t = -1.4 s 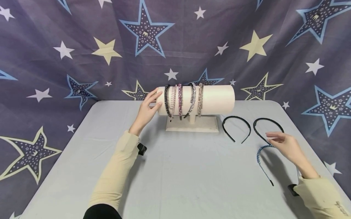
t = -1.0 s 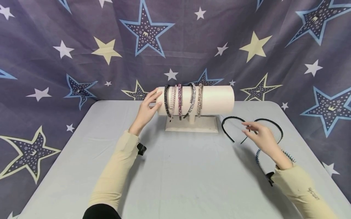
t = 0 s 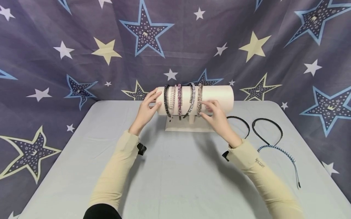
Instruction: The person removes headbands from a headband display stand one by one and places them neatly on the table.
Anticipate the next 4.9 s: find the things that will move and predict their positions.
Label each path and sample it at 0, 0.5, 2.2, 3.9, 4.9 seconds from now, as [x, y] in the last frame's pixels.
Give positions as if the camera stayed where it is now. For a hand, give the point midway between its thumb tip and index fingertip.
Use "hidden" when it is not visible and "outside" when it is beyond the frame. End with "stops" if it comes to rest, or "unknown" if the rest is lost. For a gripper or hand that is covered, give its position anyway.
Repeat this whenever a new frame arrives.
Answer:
gold rhinestone headband: [200, 99] [200, 97] [209, 95] [211, 94] [213, 93]
right hand: [196, 108] [192, 106] [202, 105] [208, 100] [209, 98]

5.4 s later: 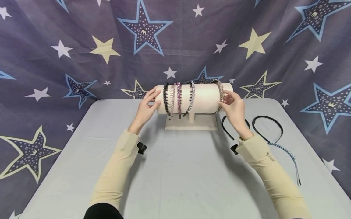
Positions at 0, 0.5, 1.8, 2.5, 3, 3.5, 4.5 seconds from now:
gold rhinestone headband: [221, 91] [223, 91] [230, 90] [242, 88] [249, 92] [247, 101] [238, 132]
right hand: [217, 96] [219, 96] [226, 94] [238, 95] [248, 102] [255, 113] [248, 138]

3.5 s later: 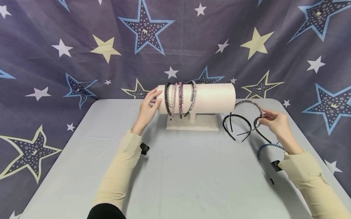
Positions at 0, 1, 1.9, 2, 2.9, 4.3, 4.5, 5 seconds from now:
gold rhinestone headband: [250, 102] [240, 132] [239, 141] stops
right hand: [256, 113] [250, 138] [247, 146] [246, 147] [246, 148] [230, 95] [227, 92] [223, 91]

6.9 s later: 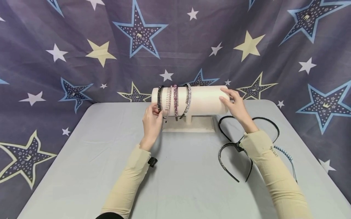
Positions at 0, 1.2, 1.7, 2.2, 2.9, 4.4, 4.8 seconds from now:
black toothed headband: [160, 99] [135, 94] [129, 94] [130, 102] [140, 115] [191, 131] [197, 133]
left hand: [156, 108] [131, 111] [120, 114] [114, 119] [122, 130] [172, 141] [179, 144]

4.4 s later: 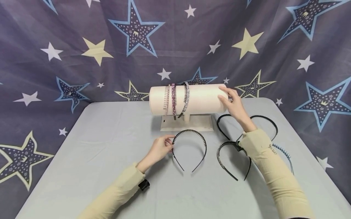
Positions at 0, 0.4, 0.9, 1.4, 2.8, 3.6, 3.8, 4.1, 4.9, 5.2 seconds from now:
black toothed headband: [190, 130] [196, 132] [198, 136] [198, 138] [197, 141] stops
light pink beaded headband: [167, 99] [167, 99] [167, 99] [167, 99] [167, 99] [167, 99] [167, 98] [167, 97] [162, 97] [158, 97]
left hand: [170, 141] [177, 143] [179, 146] [180, 147] [169, 122] [163, 106] [163, 104] [163, 104] [159, 107] [154, 108]

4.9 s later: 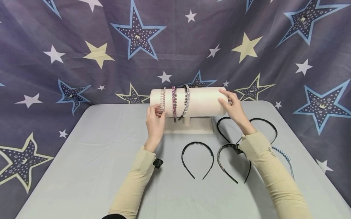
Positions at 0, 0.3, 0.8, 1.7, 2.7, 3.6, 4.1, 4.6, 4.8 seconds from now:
light pink beaded headband: [163, 99] [158, 100] [153, 99] [144, 97] [132, 102] [137, 117] [149, 127] [155, 132] [157, 134]
left hand: [160, 109] [155, 110] [150, 111] [140, 112] [121, 120] [118, 132] [129, 139] [137, 143] [139, 144]

